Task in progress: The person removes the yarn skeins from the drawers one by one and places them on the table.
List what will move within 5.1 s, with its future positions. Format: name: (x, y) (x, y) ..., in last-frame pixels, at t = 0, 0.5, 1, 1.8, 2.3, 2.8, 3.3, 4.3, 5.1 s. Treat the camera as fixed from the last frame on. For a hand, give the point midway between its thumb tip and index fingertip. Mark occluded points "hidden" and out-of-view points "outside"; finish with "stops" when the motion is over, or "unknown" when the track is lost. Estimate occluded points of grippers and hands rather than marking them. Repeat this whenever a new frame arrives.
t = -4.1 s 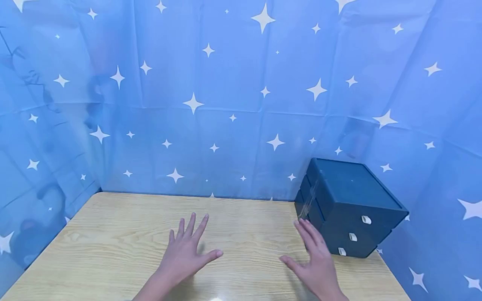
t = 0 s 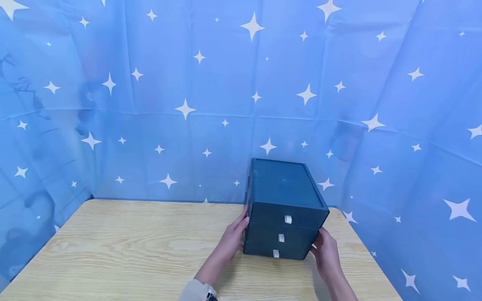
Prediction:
dark teal three-drawer cabinet: (284, 208) (261, 205) (244, 203) (228, 203) stops
teal drawer with white pull tab: (288, 217) (263, 214) (245, 212) (228, 211) (228, 211) (228, 211) (228, 210) (229, 227) (229, 237)
teal drawer with white pull tab: (282, 237) (259, 233) (242, 231) (226, 231) (227, 232) (227, 232) (227, 232) hidden hidden
small tied green yarn skein: hidden hidden hidden hidden hidden hidden hidden (232, 223) (234, 241)
thick green yarn skein: hidden hidden hidden hidden hidden hidden hidden (205, 214) (201, 228)
left hand: (253, 212) (230, 211) (214, 211) (198, 211) (193, 207) (235, 218) (237, 215) (234, 245) (237, 260)
right hand: (325, 224) (300, 220) (282, 216) (268, 212) (276, 187) (266, 181) stops

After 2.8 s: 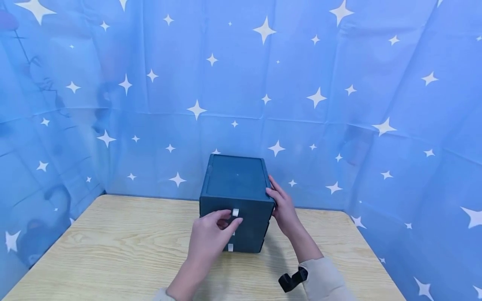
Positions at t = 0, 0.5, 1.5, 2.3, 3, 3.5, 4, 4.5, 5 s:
teal drawer with white pull tab: (236, 210) (236, 210) (237, 226) (237, 235) stops
small tied green yarn skein: hidden hidden (240, 222) (242, 239) (242, 239) (244, 238) (243, 233) (231, 215) (198, 195)
thick green yarn skein: hidden hidden (216, 211) (214, 222) stops
left hand: (243, 217) (245, 214) (242, 243) (245, 258) (249, 232) (249, 236) (249, 230) (235, 207) (200, 188)

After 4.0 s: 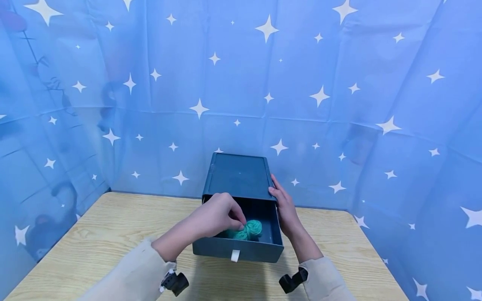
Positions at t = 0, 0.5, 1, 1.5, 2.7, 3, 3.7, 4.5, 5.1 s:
small tied green yarn skein: (244, 231) (232, 213) (200, 193) (178, 195) (190, 227) stops
left hand: (250, 228) (237, 205) (201, 186) (178, 190) (192, 222) (193, 223) (190, 220) (206, 197) (230, 207)

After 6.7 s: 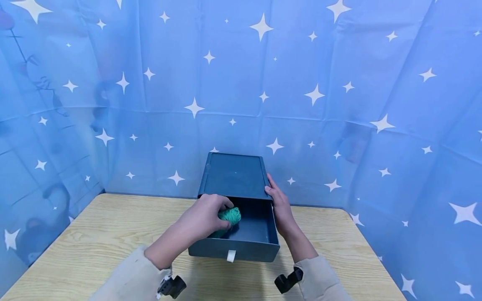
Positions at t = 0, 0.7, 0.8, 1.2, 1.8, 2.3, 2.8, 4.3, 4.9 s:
thick green yarn skein: (225, 220) (220, 208) (215, 205) (194, 199) (167, 203) (164, 211) (168, 221) stops
left hand: (238, 217) (231, 202) (226, 198) (202, 191) (174, 192) (171, 204) (174, 214) (176, 207) (194, 219)

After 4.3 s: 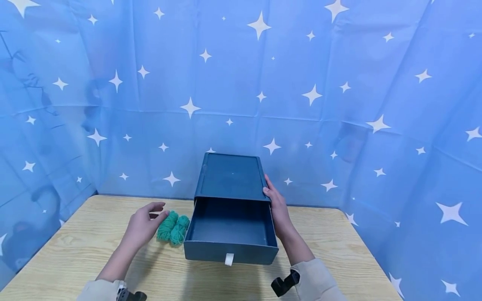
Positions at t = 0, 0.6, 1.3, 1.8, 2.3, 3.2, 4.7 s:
teal drawer with white pull tab: (231, 235) (231, 235) (231, 235) (232, 232) (232, 226) (231, 212) (232, 209)
left hand: (172, 208) (191, 222) (236, 266) (238, 259) (236, 245) (234, 220) (234, 236)

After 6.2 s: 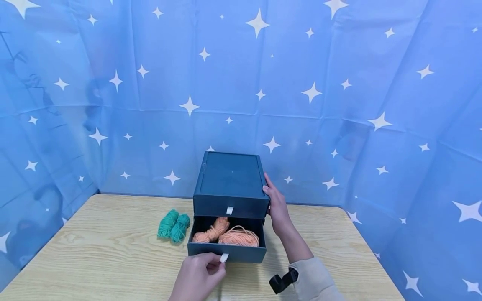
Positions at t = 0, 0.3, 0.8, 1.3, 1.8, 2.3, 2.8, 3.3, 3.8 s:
teal drawer with white pull tab: (227, 242) (227, 248) (227, 252) stops
large peach yarn skein: (239, 238) (239, 246) (239, 251) (239, 251) (241, 252) (243, 248) (235, 234) (200, 216) (169, 210)
left hand: (230, 265) (229, 276) (233, 278) (245, 249) (249, 253) (251, 245) (239, 228) (201, 209) (172, 203)

